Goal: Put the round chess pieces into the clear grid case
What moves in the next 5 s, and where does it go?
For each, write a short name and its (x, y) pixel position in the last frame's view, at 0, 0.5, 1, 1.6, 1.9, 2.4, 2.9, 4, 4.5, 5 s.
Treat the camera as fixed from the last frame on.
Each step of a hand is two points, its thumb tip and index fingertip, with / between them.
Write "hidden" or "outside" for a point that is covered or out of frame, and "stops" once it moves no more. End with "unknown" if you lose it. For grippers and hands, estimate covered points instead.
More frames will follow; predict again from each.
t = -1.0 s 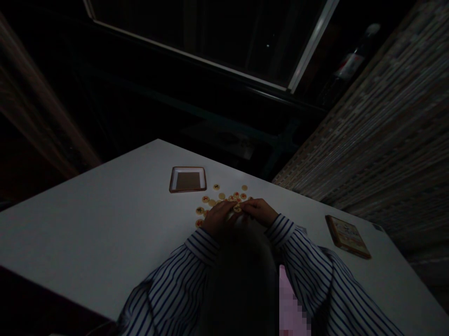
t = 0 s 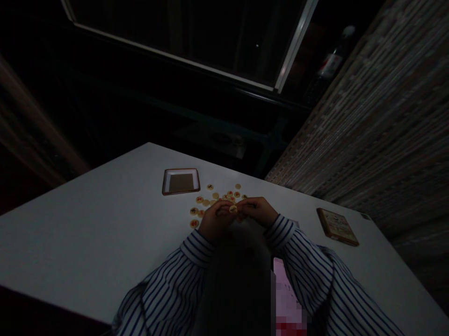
round wooden chess piece: (233, 209) (236, 212) (242, 216) (250, 220) (256, 221) (265, 223) (277, 225) (283, 222) stops
left hand: (238, 212)/(233, 207) (240, 213)/(236, 211) (243, 214)/(240, 212) (251, 218)/(250, 217) (257, 221)/(255, 217) (267, 225)/(265, 219) (279, 225)/(275, 218) (284, 221)/(282, 217) (284, 225)/(282, 222) (285, 225)/(284, 222)
right hand: (236, 210)/(235, 209) (239, 213)/(236, 214) (248, 216)/(243, 214) (257, 220)/(251, 216) (262, 222)/(256, 218) (269, 226)/(265, 221) (281, 227)/(277, 222) (287, 225)/(280, 218) (287, 229)/(282, 225) (287, 231)/(283, 227)

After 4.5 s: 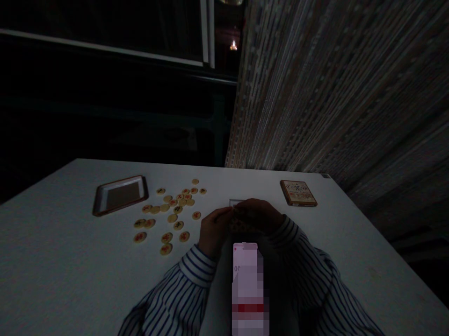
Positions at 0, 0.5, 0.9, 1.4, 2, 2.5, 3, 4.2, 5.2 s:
round wooden chess piece: (234, 212) (237, 210) (245, 209) (252, 212) (251, 214) (250, 216) stops
right hand: (238, 216)/(234, 212) (239, 218)/(236, 214) (246, 215)/(242, 209) (256, 217)/(252, 213) (253, 219)/(252, 218) (253, 219)/(252, 218) (252, 222)/(252, 220) (253, 223)/(254, 222) (256, 220)/(255, 218)

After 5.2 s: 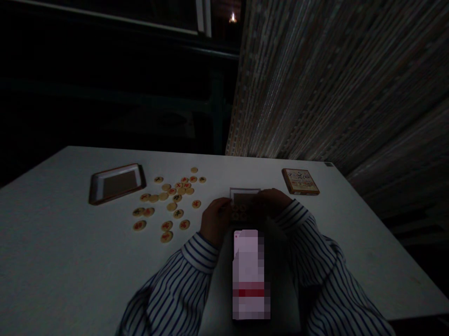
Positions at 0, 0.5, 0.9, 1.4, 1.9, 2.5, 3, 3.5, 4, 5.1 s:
left hand: (230, 206)/(231, 200) (229, 206)/(231, 201) (230, 206)/(232, 202) (231, 207)/(232, 202) (233, 208)/(234, 204) (233, 207)/(236, 205) (210, 213)/(215, 209) (168, 217)/(172, 209) (175, 222)/(175, 212) (174, 218)/(174, 207)
right hand: (257, 209)/(256, 207) (261, 199)/(261, 201) (261, 199)/(261, 200) (261, 199)/(260, 200) (260, 201)/(259, 202) (253, 201)/(252, 202) (241, 201)/(241, 202) (214, 211)/(215, 207) (190, 210)/(184, 208) (189, 217)/(172, 215)

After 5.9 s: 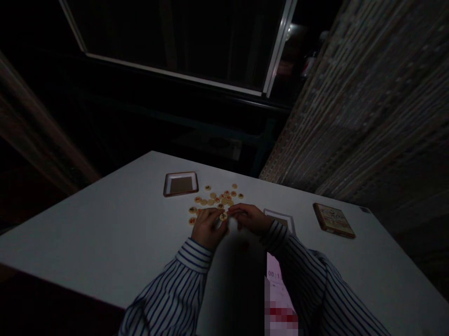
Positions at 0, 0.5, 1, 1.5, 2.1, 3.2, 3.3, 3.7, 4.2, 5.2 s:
round wooden chess piece with dark character: (224, 217) (226, 214) (237, 217) (249, 221) (259, 222) (278, 221) (278, 221) (278, 222) (276, 222) (292, 223)
left hand: (225, 220)/(225, 212) (230, 219)/(228, 209) (242, 223)/(238, 212) (255, 225)/(252, 216) (266, 227)/(262, 216) (279, 221)/(278, 218) (279, 221)/(279, 218) (281, 222)/(282, 217) (278, 221)/(278, 219) (270, 226)/(269, 218)
right hand: (236, 217)/(228, 213) (247, 216)/(241, 212) (259, 216)/(254, 211) (270, 216)/(264, 211) (283, 218)/(277, 215) (289, 219)/(284, 219) (288, 220)/(283, 220) (285, 224)/(279, 219) (279, 226)/(276, 221) (294, 227)/(291, 222)

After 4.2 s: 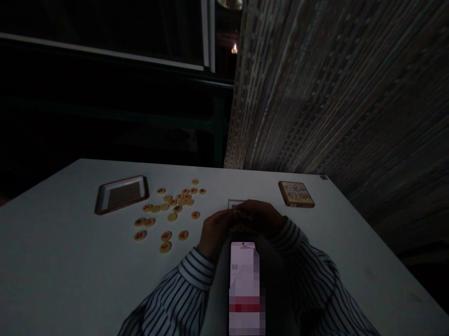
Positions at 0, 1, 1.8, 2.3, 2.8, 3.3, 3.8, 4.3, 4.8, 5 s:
round wooden chess piece with dark character: (236, 214) (256, 210) (259, 213) (257, 215) stops
right hand: (238, 219)/(236, 213) (256, 215)/(254, 209) (258, 221)/(257, 217) stops

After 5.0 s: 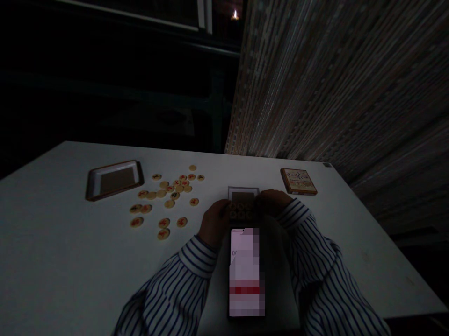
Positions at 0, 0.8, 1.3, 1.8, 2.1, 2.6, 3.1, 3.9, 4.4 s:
right hand: (259, 209)/(255, 207) (259, 207)/(255, 202) (259, 207)/(255, 203) (260, 208)/(256, 206) (261, 209)/(256, 206) (260, 209)/(254, 203) (260, 209)/(255, 205) (260, 210)/(255, 205) (259, 195)/(262, 195)

